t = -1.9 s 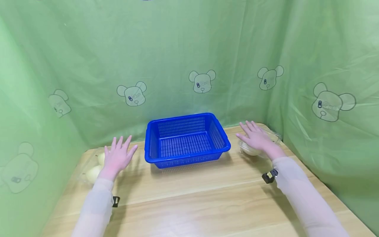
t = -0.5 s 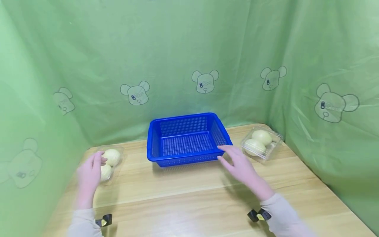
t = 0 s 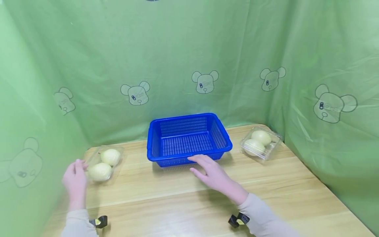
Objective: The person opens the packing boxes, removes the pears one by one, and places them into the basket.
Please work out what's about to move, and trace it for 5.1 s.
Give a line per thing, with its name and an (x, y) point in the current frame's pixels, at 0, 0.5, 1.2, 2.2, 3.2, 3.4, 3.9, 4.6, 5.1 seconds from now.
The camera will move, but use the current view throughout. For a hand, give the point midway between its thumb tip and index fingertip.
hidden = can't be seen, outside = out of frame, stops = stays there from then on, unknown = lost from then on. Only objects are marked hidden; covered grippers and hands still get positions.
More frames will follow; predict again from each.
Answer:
clear plastic box with two pears: (104, 165) (104, 165) (104, 164) (108, 175) (123, 184) (126, 185) (135, 188) stops
left hand: (92, 159) (87, 168) (93, 172) (100, 175) (115, 174) (118, 175) (127, 176) (116, 179) (116, 185)
right hand: (199, 163) (174, 177) (151, 181) (146, 172) (155, 183) (158, 185) (170, 187) (173, 179) (166, 176)

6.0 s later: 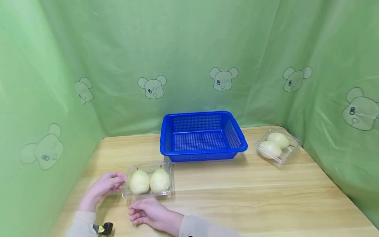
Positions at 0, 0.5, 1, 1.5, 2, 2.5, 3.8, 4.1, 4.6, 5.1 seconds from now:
left hand: (137, 178) (136, 181) (136, 181) (137, 182) (140, 176) (142, 176) (142, 177) (141, 174) (136, 170) (131, 171)
right hand: (140, 206) (139, 200) (138, 200) (137, 199) (138, 199) (140, 198) (142, 197) (157, 195) (171, 192) (171, 188)

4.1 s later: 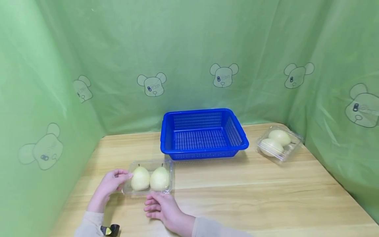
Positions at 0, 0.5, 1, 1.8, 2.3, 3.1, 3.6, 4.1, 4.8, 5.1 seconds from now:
clear plastic box with two pears: (149, 178) (147, 176) (142, 178) (137, 180) (137, 183) (148, 175) stops
left hand: (141, 173) (137, 169) (131, 170) (130, 186) (129, 177) (132, 169) (136, 173) stops
right hand: (158, 194) (172, 191) (172, 187) (166, 189) (170, 181) (173, 181) (145, 196) (146, 193) stops

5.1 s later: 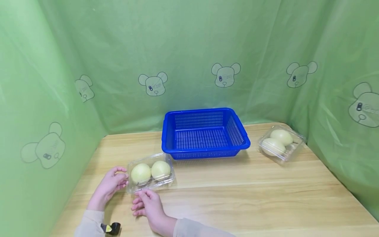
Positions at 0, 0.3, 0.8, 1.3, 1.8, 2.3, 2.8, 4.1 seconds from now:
left hand: (138, 172) (138, 172) (138, 174) (140, 175) (144, 173) (145, 173) (146, 173) (138, 172)

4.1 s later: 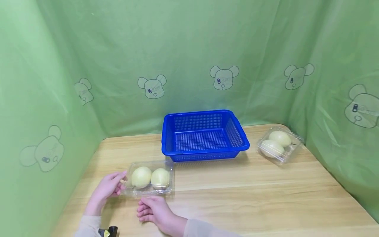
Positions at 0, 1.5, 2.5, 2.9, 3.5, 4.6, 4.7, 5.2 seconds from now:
left hand: (138, 175) (170, 204) (168, 192) (168, 193) (167, 195) (157, 203) (153, 203) (131, 190)
right hand: (149, 200) (187, 169) (187, 167) (181, 170) (174, 175) stops

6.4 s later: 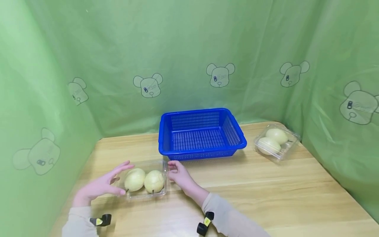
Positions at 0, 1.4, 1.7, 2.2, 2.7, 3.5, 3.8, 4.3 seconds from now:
left hand: (139, 177) (123, 157) (122, 158) (121, 158) (123, 161) (125, 163) (122, 159) (125, 166)
right hand: (177, 169) (167, 178) (164, 179) stops

